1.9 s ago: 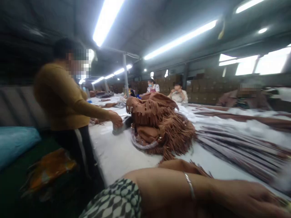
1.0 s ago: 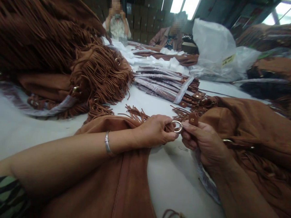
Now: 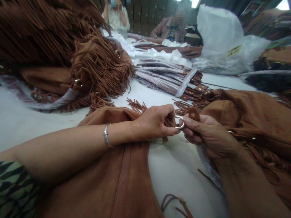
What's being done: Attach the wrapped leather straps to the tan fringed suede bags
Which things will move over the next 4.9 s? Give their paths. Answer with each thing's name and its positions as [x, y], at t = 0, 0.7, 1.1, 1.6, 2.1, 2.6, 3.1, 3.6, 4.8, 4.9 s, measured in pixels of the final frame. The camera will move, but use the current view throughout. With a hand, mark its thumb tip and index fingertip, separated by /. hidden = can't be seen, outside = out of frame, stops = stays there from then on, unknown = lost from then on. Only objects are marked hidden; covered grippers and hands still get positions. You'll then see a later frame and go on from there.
tan fringed suede bag: [111, 167] [111, 168] [110, 168] [109, 167] [111, 166] [110, 170] [109, 171] [108, 172] [107, 171] [107, 169]
plastic-wrapped leather strap: [210, 170] [207, 168] [210, 169] [210, 168] [217, 168] [217, 171] [211, 167] [210, 167] [214, 174] [214, 172]
left hand: [178, 130]/[172, 122] [178, 128]/[172, 121] [177, 130]/[175, 122] [180, 140]/[184, 126] [177, 126]/[174, 117] [179, 136]/[172, 125] [181, 139]/[175, 127] [182, 138]/[176, 129] [180, 142]/[174, 128] [181, 138]/[173, 125]
right hand: [182, 118]/[187, 126] [180, 122]/[183, 124] [183, 118]/[186, 125] [187, 121]/[187, 127] [189, 118]/[188, 128] [185, 115]/[189, 129] [182, 117]/[186, 130] [183, 119]/[183, 133] [182, 127]/[184, 142] [182, 123]/[183, 139]

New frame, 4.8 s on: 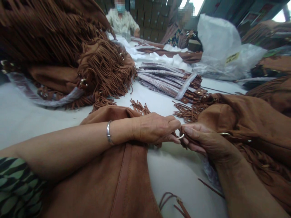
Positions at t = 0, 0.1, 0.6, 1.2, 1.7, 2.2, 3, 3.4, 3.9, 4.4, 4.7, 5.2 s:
tan fringed suede bag: [110, 167] [109, 164] [109, 164] [110, 164] [115, 166] [116, 143] [116, 116] stops
plastic-wrapped leather strap: [211, 173] [211, 170] [207, 170] [214, 167] [212, 163] [222, 176] [203, 182] outside [183, 107] [194, 115] [216, 127] [187, 116]
left hand: [180, 142]/[175, 128] [181, 138]/[174, 126] [181, 147]/[180, 131] [180, 134]/[174, 120] [174, 126]/[179, 114] unknown
right hand: [182, 127]/[183, 141] [182, 124]/[182, 139] [189, 131]/[188, 147] [182, 127]/[181, 140] [183, 120]/[184, 133] [276, 216]/outside [210, 207]/[225, 216] unknown

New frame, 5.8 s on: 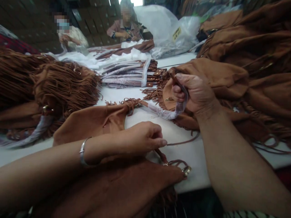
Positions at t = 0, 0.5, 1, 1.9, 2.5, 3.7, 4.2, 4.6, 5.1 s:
tan fringed suede bag: [109, 173] [107, 187] [106, 161] [87, 177] [91, 175] [90, 174] [86, 173] [86, 171] [73, 169]
plastic-wrapped leather strap: [173, 114] [171, 114] [166, 116] [156, 115] [157, 112] [156, 112] [160, 114] [158, 112] [157, 113]
left hand: [170, 138]/[162, 143] [181, 158]/[179, 155] [148, 125]/[150, 123] [143, 128]/[137, 117] [143, 127]/[134, 115] [142, 124]/[127, 118] [135, 103]/[143, 125] [139, 106]/[148, 128] [123, 100]/[128, 115]
right hand: [173, 74]/[172, 81] [166, 83]/[165, 89] [153, 91]/[156, 101] [136, 110]/[147, 116] [136, 114]/[149, 118] [135, 116]/[144, 116] [146, 122]/[152, 121] [139, 119]/[149, 120] [133, 114]/[142, 119]

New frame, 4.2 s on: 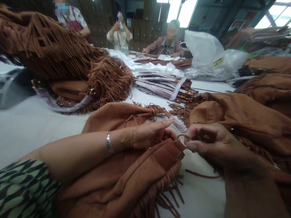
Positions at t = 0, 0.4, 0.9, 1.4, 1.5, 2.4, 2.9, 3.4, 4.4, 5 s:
tan fringed suede bag: [125, 167] [125, 165] [122, 161] [120, 173] [120, 174] [120, 159] [122, 163] [120, 164] [115, 168] [114, 171]
plastic-wrapped leather strap: [193, 138] [192, 135] [190, 135] [192, 137] [194, 139] [187, 138] [188, 140] [186, 136] [190, 142] [184, 144]
left hand: [178, 120]/[179, 144] [181, 124]/[181, 148] [177, 116]/[168, 128] [175, 144]/[176, 133] [176, 142]/[174, 134] [173, 141]/[173, 136] [169, 122]/[177, 141] unknown
right hand: [184, 142]/[186, 143] [178, 137]/[185, 141] [174, 130]/[177, 137] [175, 130]/[182, 137] [175, 133]/[180, 138] [170, 133]/[175, 133] [170, 133]/[175, 134] [168, 135]/[174, 133] [197, 136]/[175, 135] [175, 126]/[177, 130]

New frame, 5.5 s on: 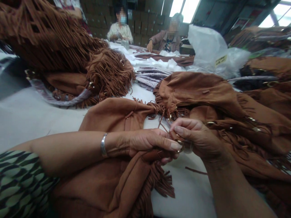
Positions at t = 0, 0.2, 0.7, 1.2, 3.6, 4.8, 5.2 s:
plastic-wrapped leather strap: [186, 144] [186, 145] [188, 141] [188, 143] [182, 132] [184, 131] [186, 132]
left hand: [183, 147]/[174, 154] [184, 148]/[175, 156] [181, 151]/[176, 155] [183, 153]/[176, 161] [186, 152]/[167, 158] [183, 150]/[167, 157] [174, 144]/[171, 156]
right hand: [175, 129]/[176, 134] [174, 129]/[174, 134] [185, 133]/[178, 128] [180, 138]/[175, 134] [185, 149]/[185, 159] [185, 145]/[184, 154] [189, 148]/[193, 162]

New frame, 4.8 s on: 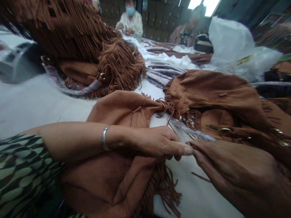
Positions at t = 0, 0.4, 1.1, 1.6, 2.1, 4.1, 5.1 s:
tan fringed suede bag: [121, 162] [121, 160] [120, 163] [118, 166] [114, 163] hidden hidden
plastic-wrapped leather strap: [200, 136] [202, 137] [196, 136] [190, 136] [185, 134] hidden hidden
left hand: [198, 157]/[176, 161] [187, 149]/[182, 161] [182, 147]/[179, 157] [183, 152]/[174, 157] [186, 153]/[172, 154] unknown
right hand: [200, 151]/[198, 161] [205, 156]/[208, 171] [196, 154]/[193, 161] [193, 151]/[191, 161] [191, 144]/[185, 152] [251, 126]/[237, 122] [190, 117]/[187, 125]

